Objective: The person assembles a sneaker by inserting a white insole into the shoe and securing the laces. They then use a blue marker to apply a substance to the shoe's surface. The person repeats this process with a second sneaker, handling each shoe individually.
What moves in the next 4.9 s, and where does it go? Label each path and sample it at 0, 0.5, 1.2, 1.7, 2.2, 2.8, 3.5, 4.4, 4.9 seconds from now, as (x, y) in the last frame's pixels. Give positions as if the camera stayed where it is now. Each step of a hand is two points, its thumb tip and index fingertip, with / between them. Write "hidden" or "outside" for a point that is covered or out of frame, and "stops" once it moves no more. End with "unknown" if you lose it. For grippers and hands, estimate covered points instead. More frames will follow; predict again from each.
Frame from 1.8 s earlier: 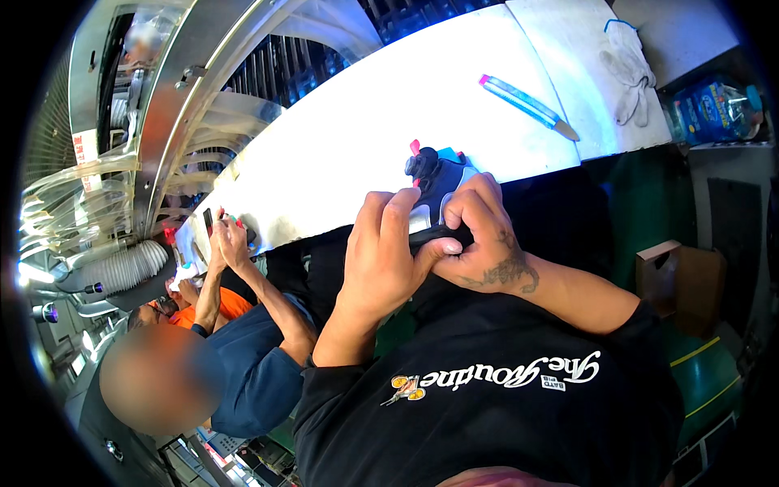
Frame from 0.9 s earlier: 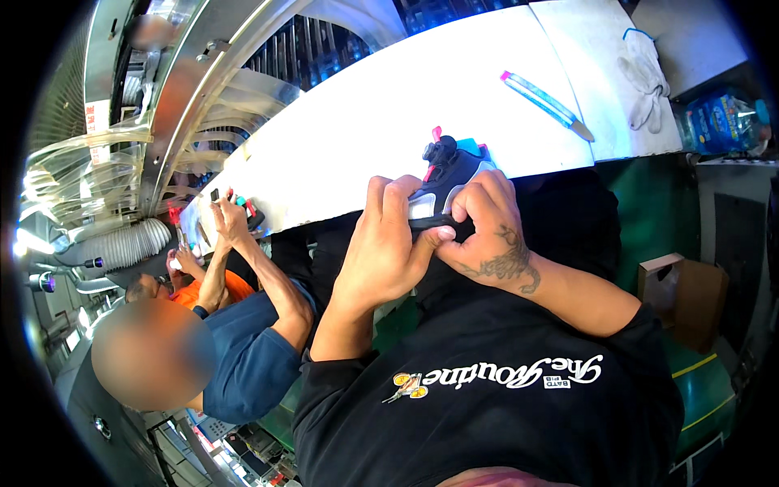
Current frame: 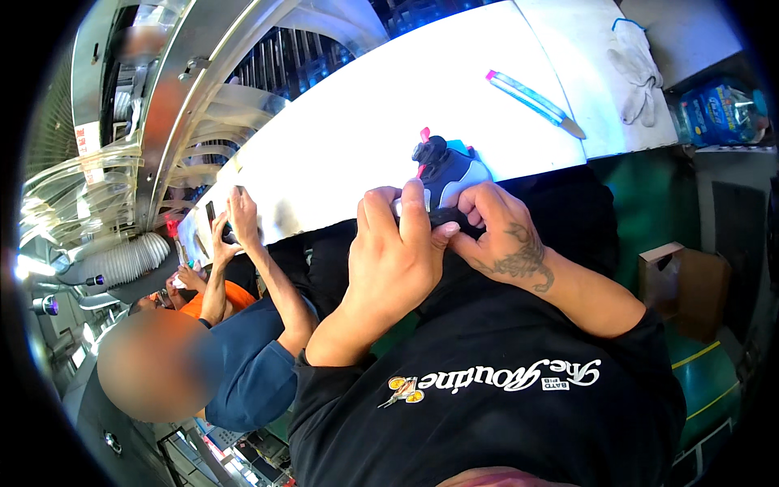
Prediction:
black and grey sneaker with pink tabs: (443, 185) (443, 179) (442, 177) (430, 165) (420, 165) (433, 166) (459, 169) (450, 154) (456, 152)
left hand: (443, 225)/(414, 178) (437, 219)/(417, 163) (441, 221)/(416, 166) (430, 195)/(402, 157) (391, 170)/(378, 156) (430, 199)/(393, 152) (452, 204)/(426, 156) (450, 181)/(422, 140) (457, 170)/(425, 136)
right hand: (443, 232)/(462, 207) (444, 220)/(453, 199) (433, 222)/(448, 205) (432, 198)/(455, 160) (431, 204)/(437, 174) (450, 208)/(459, 187) (466, 208)/(474, 188) (464, 192)/(482, 171) (471, 192)/(491, 152)

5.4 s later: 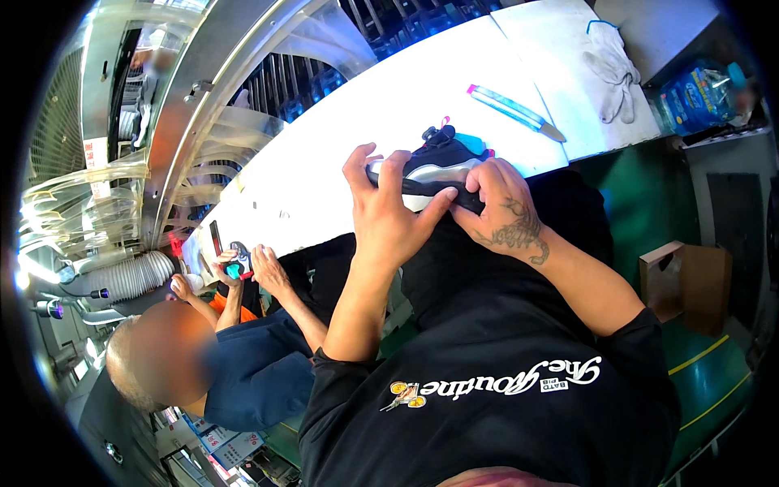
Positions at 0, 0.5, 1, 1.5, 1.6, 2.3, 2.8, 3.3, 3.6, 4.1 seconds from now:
black and grey sneaker with pink tabs: (435, 168) (431, 156) (431, 152) (461, 197) (459, 198) (435, 171) (437, 157) (439, 226) (455, 243) (448, 232)
left hand: (438, 193)/(400, 155) (450, 177)/(400, 135) (449, 163)/(395, 131) (423, 156)/(426, 147) (423, 156)/(429, 147) (397, 163)/(419, 147) (443, 205)/(416, 167) (465, 253)/(437, 224) (471, 260)/(448, 225) (468, 263)/(444, 229)
right hand: (454, 203)/(474, 187) (449, 192)/(469, 169) (449, 184)/(471, 149) (462, 178)/(465, 150) (448, 183)/(458, 169) (437, 129)/(445, 134) (429, 95)/(437, 89) (465, 247)/(452, 214) (468, 263)/(462, 223) (464, 259)/(454, 221)

